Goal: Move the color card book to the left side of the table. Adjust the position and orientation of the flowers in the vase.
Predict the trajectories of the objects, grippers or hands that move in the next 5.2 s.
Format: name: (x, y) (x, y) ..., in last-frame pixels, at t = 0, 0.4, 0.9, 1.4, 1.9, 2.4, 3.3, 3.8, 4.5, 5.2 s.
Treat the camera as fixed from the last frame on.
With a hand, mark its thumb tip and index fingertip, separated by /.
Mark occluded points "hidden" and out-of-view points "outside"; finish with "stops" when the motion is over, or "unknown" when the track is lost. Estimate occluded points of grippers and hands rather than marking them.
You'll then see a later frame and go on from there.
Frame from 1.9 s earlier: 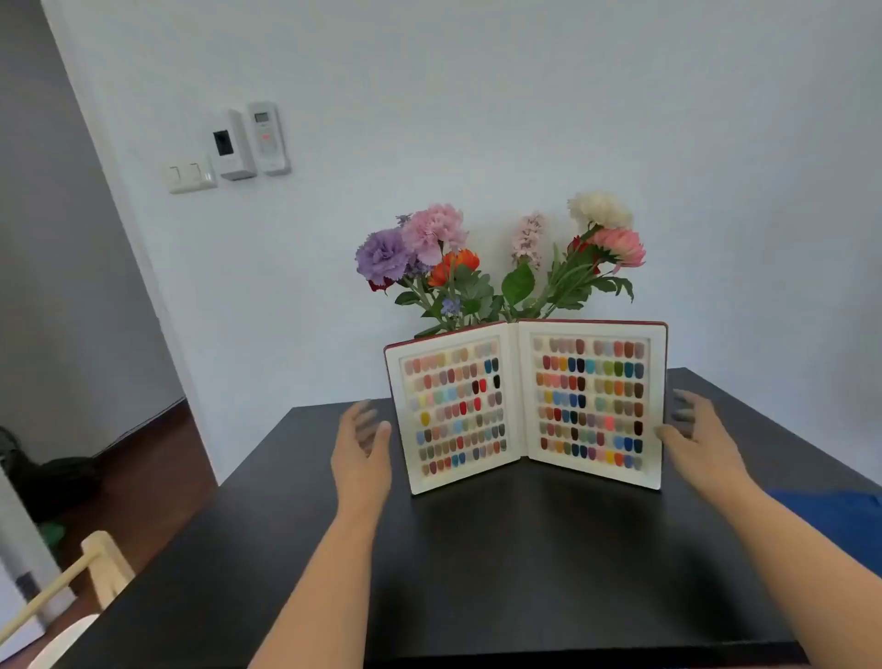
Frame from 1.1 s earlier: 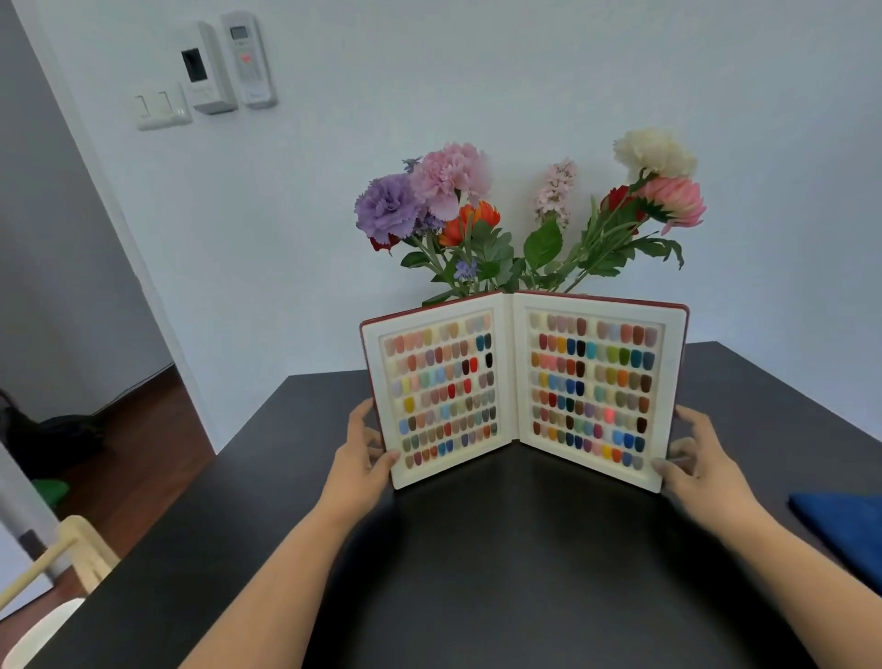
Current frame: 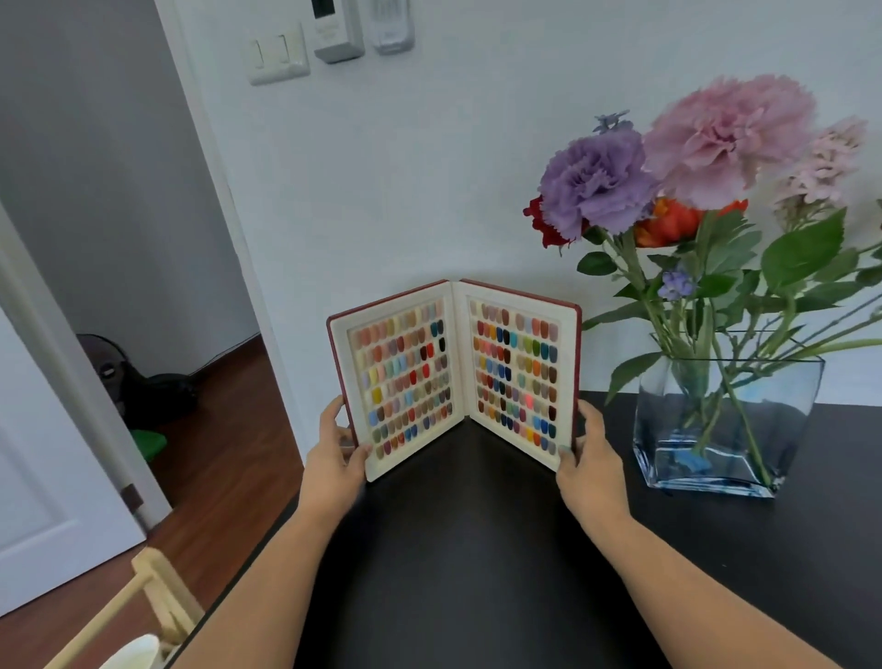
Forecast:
nail color card book: (460, 366) (462, 344) (468, 330) (477, 340) stops
pink carnation: (728, 138) (728, 138) (728, 138) (728, 138) (728, 138) (728, 138) (691, 162) (645, 205) (577, 238) (742, 76)
purple carnation: (597, 182) (597, 182) (597, 182) (597, 182) (597, 182) (597, 182) (582, 194) (606, 157) (686, 139) (719, 126)
red rose: (546, 223) (546, 223) (546, 223) (546, 223) (546, 223) (546, 223) (528, 247) (518, 260) (504, 294) (504, 294)
coral pink chrysanthemum: outside outside outside outside outside outside outside outside (815, 143) (835, 141)
lavender blossom spike: (612, 124) (612, 124) (612, 124) (612, 124) (612, 124) (612, 124) (616, 124) (604, 132) (619, 198) (615, 205)
left hand: (366, 445)/(342, 394) (372, 413)/(348, 368) (384, 397)/(360, 354) (389, 390)/(358, 357) (572, 332)/(589, 313) (660, 311)/(619, 295) (672, 306)/(633, 297) (652, 305)/(645, 303) (668, 308)/(660, 292) (762, 228)/(740, 239)
right hand: (557, 452)/(577, 402) (557, 416)/(576, 370) (553, 398)/(570, 359) (550, 402)/(578, 364) (665, 463)/(647, 447) outside (843, 285)/(833, 298) (831, 221)/(813, 214) (757, 316)/(757, 303) (810, 288)/(813, 315)

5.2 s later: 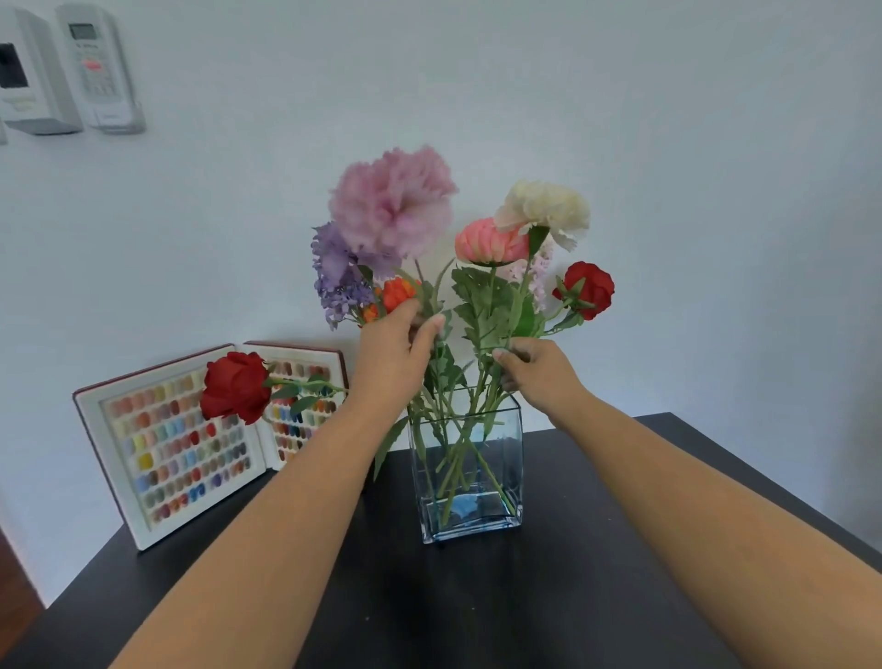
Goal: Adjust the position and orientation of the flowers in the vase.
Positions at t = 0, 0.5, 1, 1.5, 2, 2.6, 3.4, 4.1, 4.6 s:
pink carnation: (393, 201) (408, 108) (468, 229) (472, 225) (483, 225) (357, 285) stops
cream carnation: (544, 211) (546, 214) (562, 221) (567, 135) (562, 213) (620, 260) stops
red rose: (236, 386) (236, 386) (236, 386) (236, 386) (236, 386) (236, 386) (219, 240) outside (338, 74)
coral pink chrysanthemum: (491, 243) (494, 244) (522, 251) (534, 254) (611, 306) stops
left hand: (438, 313)/(434, 320) (446, 249)/(451, 254) (483, 343)/(475, 356) (477, 348)/(473, 343) (485, 350)/(469, 322) (355, 425)/(364, 424) (338, 336)/(340, 326) (201, 157)/(171, 99) (444, 255)/(443, 223)
right hand: (498, 351)/(507, 371) (500, 354)/(507, 374) (502, 359)/(521, 382) (518, 294)/(529, 322) (510, 349)/(525, 373) (525, 387)/(529, 357) (516, 386)/(526, 374) (524, 414)/(548, 423) (556, 417)/(561, 431)

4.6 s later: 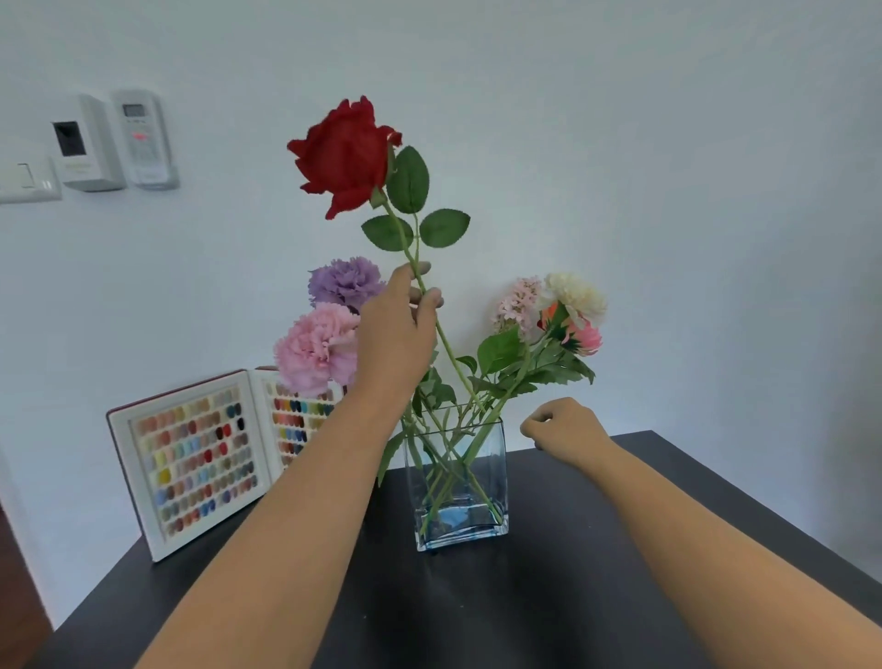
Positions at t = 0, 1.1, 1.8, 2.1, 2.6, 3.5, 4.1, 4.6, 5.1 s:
pink carnation: (318, 348) (318, 348) (337, 330) (355, 297) (372, 294) (378, 281) (381, 279) (370, 288) (360, 286)
purple carnation: (346, 283) (346, 283) (318, 295) (321, 315) stops
cream carnation: (575, 297) (575, 297) (502, 253) (469, 256) (438, 259) (438, 258) (439, 257) (418, 262) (405, 272)
red rose: (345, 154) (437, 294) (405, 310) (405, 310) (390, 322) (403, 312) (401, 313) stops
red rose: (544, 315) (544, 315) (544, 315) (544, 315) (544, 315) (544, 315) (536, 294) (534, 282) (577, 231)
coral pink chrysanthemum: (579, 335) (579, 335) (449, 263) (422, 269) (406, 274) (453, 276) (455, 277) (452, 271) (457, 270)
orange chrysanthemum: (393, 325) (393, 325) (393, 325) (393, 325) (393, 325) (393, 325) (393, 325) (393, 325) (367, 331)
pale pink blossom spike: (520, 305) (520, 305) (520, 305) (520, 305) (520, 305) (520, 305) (494, 286) (510, 278) (546, 236)
lavender blossom spike: hidden hidden (293, 307) (306, 341) stops
left hand: (429, 290)/(429, 264) (461, 396)/(447, 375) (401, 384)/(381, 370) (399, 365)/(387, 355) (443, 394)/(390, 344) (443, 387)/(396, 338) (444, 388)/(398, 336) (437, 392)/(398, 339) (427, 393)/(393, 342)
right hand: (532, 428)/(538, 441) (499, 387)/(518, 383) (470, 366)/(471, 358) (459, 372)/(458, 369) (445, 368)/(452, 382) (496, 380)/(495, 385) (459, 368)/(501, 353) (477, 369)/(485, 357) (513, 327)/(518, 314)

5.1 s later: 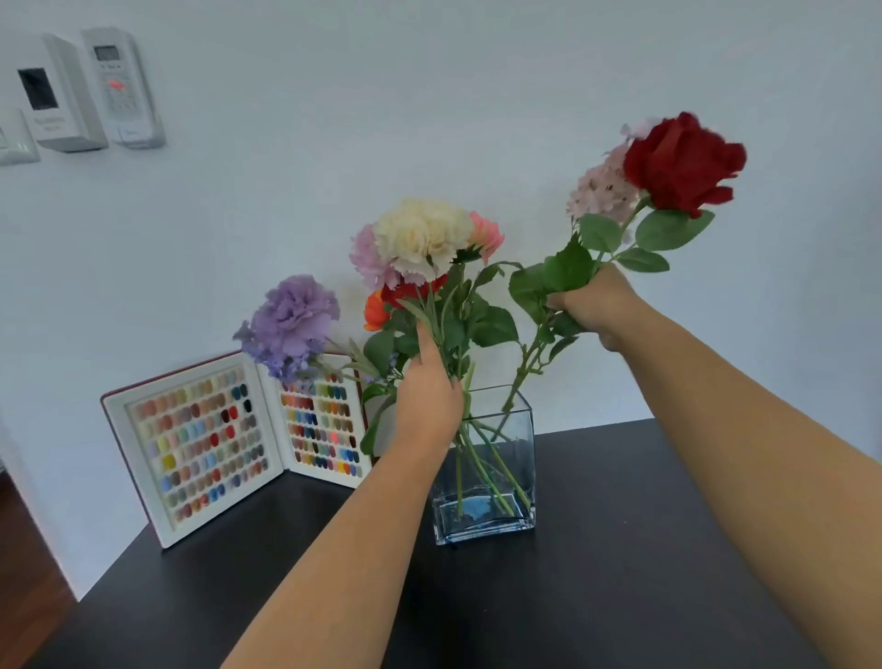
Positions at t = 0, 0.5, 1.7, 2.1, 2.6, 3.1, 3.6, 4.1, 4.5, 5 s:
pink carnation: (369, 257) (364, 260) (476, 228) (490, 228) (481, 230) (337, 321) (395, 319) (416, 283) (460, 221) (466, 231)
purple carnation: (295, 316) (295, 316) (295, 316) (295, 316) (280, 332) (307, 271) (363, 259) (357, 256) (374, 258) (384, 259)
cream carnation: (422, 237) (415, 238) (559, 221) (568, 225) (560, 226) (554, 234) (579, 246) (599, 257) stops
red rose: (411, 290) (407, 293) (466, 275) (472, 273) (455, 278) (449, 286) stops
red rose: (684, 164) (553, 174) (585, 258) (588, 264) (576, 264) (568, 277) (603, 300) (595, 300) stops
coral pink chrysanthemum: (482, 236) (470, 260) (587, 307) (585, 307) (579, 307) (581, 312) (571, 306) (558, 297) (542, 287) (542, 287)
orange chrysanthemum: (376, 310) (371, 314) (419, 298) (416, 300) (397, 303) (366, 331) stops
pale pink blossom spike: (606, 186) (490, 203) (522, 274) (521, 279) (511, 277) (504, 270) (518, 279) (507, 278) stops
lavender blossom spike: (273, 353) (273, 353) (273, 353) (273, 353) (271, 371) (306, 224) (392, 219) (399, 224) (395, 303) (401, 310)
left hand: (446, 377)/(408, 320) (453, 374)/(415, 320) (458, 382)/(478, 339) (408, 398)/(426, 381) (394, 388)/(385, 389) (394, 344)/(389, 347) (421, 369)/(422, 376) (435, 379)/(422, 367) (440, 380)/(427, 366) (448, 397)/(430, 403)
right hand: (544, 302)/(550, 287) (487, 338)/(492, 316) (474, 368)/(519, 338) (484, 365)/(528, 339) (481, 368)/(529, 339) (484, 381)/(529, 357) (478, 404)/(526, 414) (454, 361)/(464, 373) (466, 324)/(479, 344) (468, 333)/(483, 349)

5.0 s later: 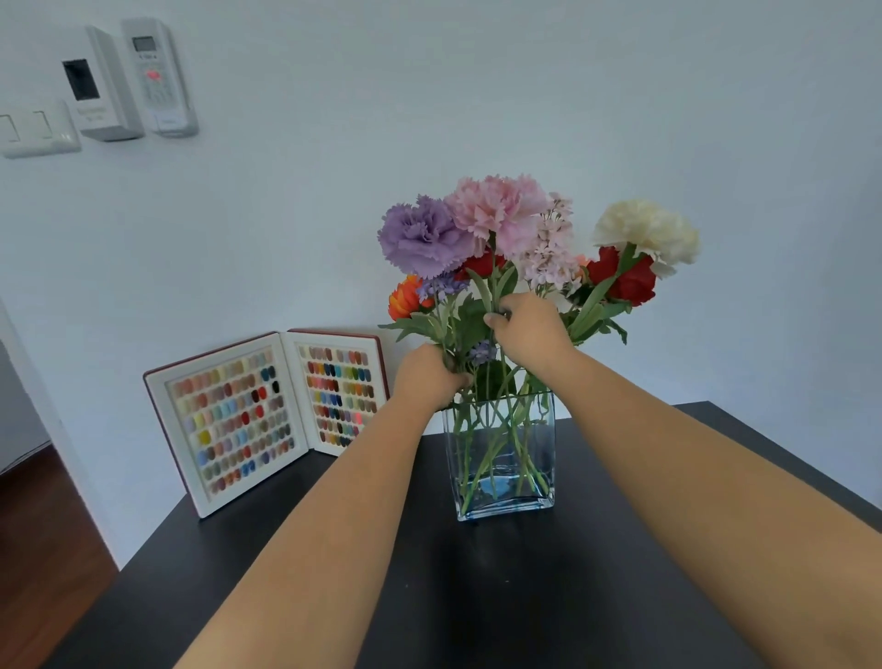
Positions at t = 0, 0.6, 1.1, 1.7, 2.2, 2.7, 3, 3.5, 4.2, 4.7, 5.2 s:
pink carnation: (498, 212) (522, 222) (495, 221) stops
purple carnation: (426, 236) (449, 226) (466, 227) stops
cream carnation: (648, 233) (648, 233) (648, 233) (648, 233) (649, 193) (571, 194) (557, 201) (544, 206) (460, 214) (473, 205) (481, 212)
red rose: (623, 276) (623, 276) (623, 276) (623, 276) (623, 276) (623, 276) (623, 276) (623, 276) (669, 252) (630, 171) (540, 250)
lavender blossom spike: (441, 284) (427, 270) (394, 270) stops
left hand: (470, 379)/(453, 384) (464, 369)/(453, 379) (463, 355)/(462, 358) (477, 370)/(472, 369) (505, 373)/(501, 363) (510, 371)/(499, 355) (508, 367)/(503, 369) (501, 364)/(497, 373) (477, 363)/(470, 372) (480, 361)/(471, 368) (497, 376)/(477, 350)
right hand: (492, 316)/(506, 332) (496, 323)/(507, 342) (516, 340)/(545, 301) (583, 369)/(588, 356) (549, 317)/(553, 343) (504, 328)/(520, 357) (502, 335)/(500, 352) (531, 344)/(535, 344) (571, 329)/(572, 329) (537, 285)/(530, 284) (495, 345)/(518, 363)

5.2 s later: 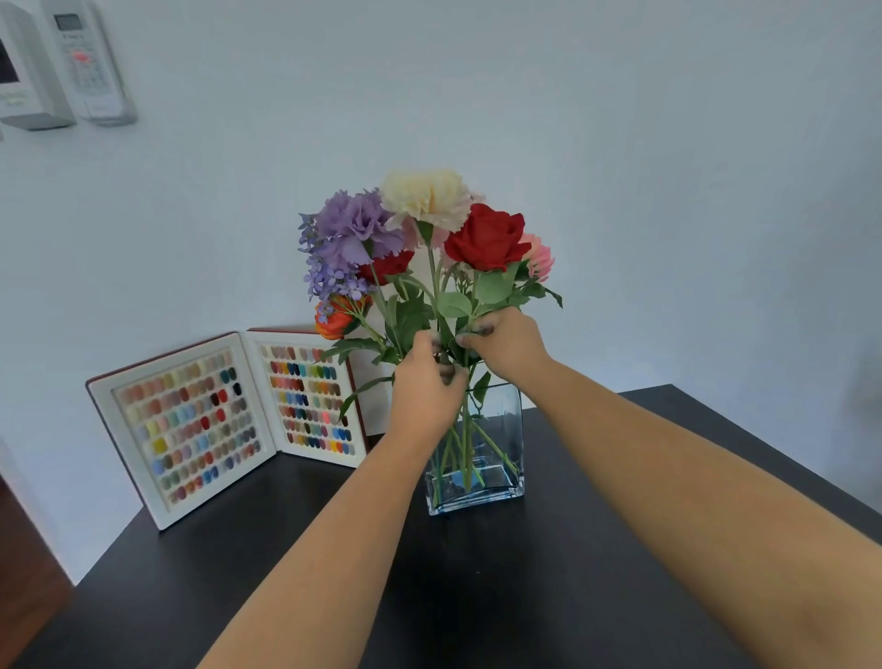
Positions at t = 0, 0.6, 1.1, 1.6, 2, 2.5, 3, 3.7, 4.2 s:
purple carnation: (354, 226) (351, 226) (343, 230) (338, 233) (345, 232) (393, 220) stops
cream carnation: (426, 199) (416, 195) (403, 201) (396, 203) (406, 201) (477, 184) (543, 223) stops
red rose: (386, 265) (387, 264) (378, 268) (374, 269) (379, 269) (415, 253) stops
red rose: (488, 237) (449, 245) (430, 249) (425, 248) (433, 245) (575, 290) stops
coral pink chrysanthemum: (535, 257) (535, 257) (525, 235) (521, 189) (552, 166) (561, 206) (597, 240) (601, 257) (601, 257)
pale pink blossom spike: (474, 225) (471, 205) (458, 208) (453, 209) (464, 212) (499, 253) stops
lavender blossom spike: (328, 270) (335, 274) (335, 277) (329, 280) (332, 278) (348, 257) stops
left hand: (463, 368)/(442, 342) (452, 359)/(433, 341) (444, 361)/(427, 347) (441, 363)/(426, 343) (451, 360)/(433, 341) (487, 366)/(468, 336) (495, 368)/(474, 370) (389, 359)/(395, 359) (400, 361)/(401, 359)
right hand: (459, 337)/(483, 354) (541, 334)/(524, 337) (485, 330)/(484, 319) (511, 300)/(505, 294) (519, 280)/(517, 270) (505, 333)/(516, 333) (503, 358)/(512, 336) (505, 377)/(544, 366) (429, 348)/(440, 330)

